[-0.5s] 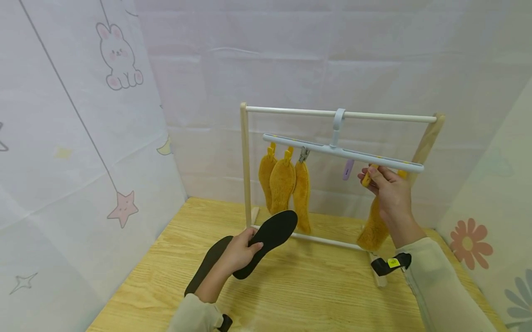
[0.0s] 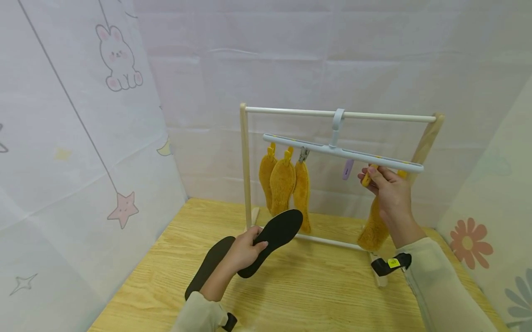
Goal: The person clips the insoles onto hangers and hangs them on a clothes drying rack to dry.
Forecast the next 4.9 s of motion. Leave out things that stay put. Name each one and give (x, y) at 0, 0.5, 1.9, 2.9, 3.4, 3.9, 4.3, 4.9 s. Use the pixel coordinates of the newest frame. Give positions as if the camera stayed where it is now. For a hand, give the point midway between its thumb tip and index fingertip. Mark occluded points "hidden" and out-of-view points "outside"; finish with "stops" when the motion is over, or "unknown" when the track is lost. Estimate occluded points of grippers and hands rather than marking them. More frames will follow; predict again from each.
black insole: (269, 241) (278, 239) (299, 233) (315, 227) (319, 227) (324, 223) (329, 222) (333, 220)
left hand: (272, 242) (280, 240) (300, 235) (315, 229) (320, 229) (324, 227) (329, 224) (334, 222)

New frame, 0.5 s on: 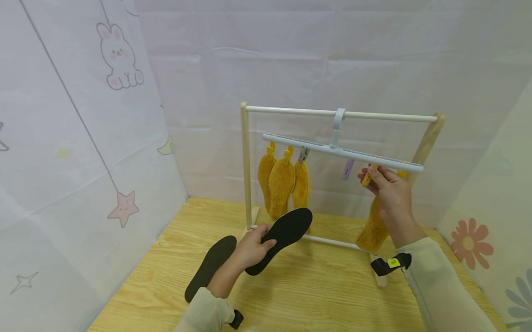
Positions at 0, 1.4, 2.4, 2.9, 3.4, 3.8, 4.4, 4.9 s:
black insole: (278, 239) (299, 232) (315, 227) (319, 226) (324, 223) (329, 222) (334, 219) (336, 219)
left hand: (281, 240) (300, 235) (316, 229) (320, 229) (324, 226) (330, 224) (335, 222) (338, 222)

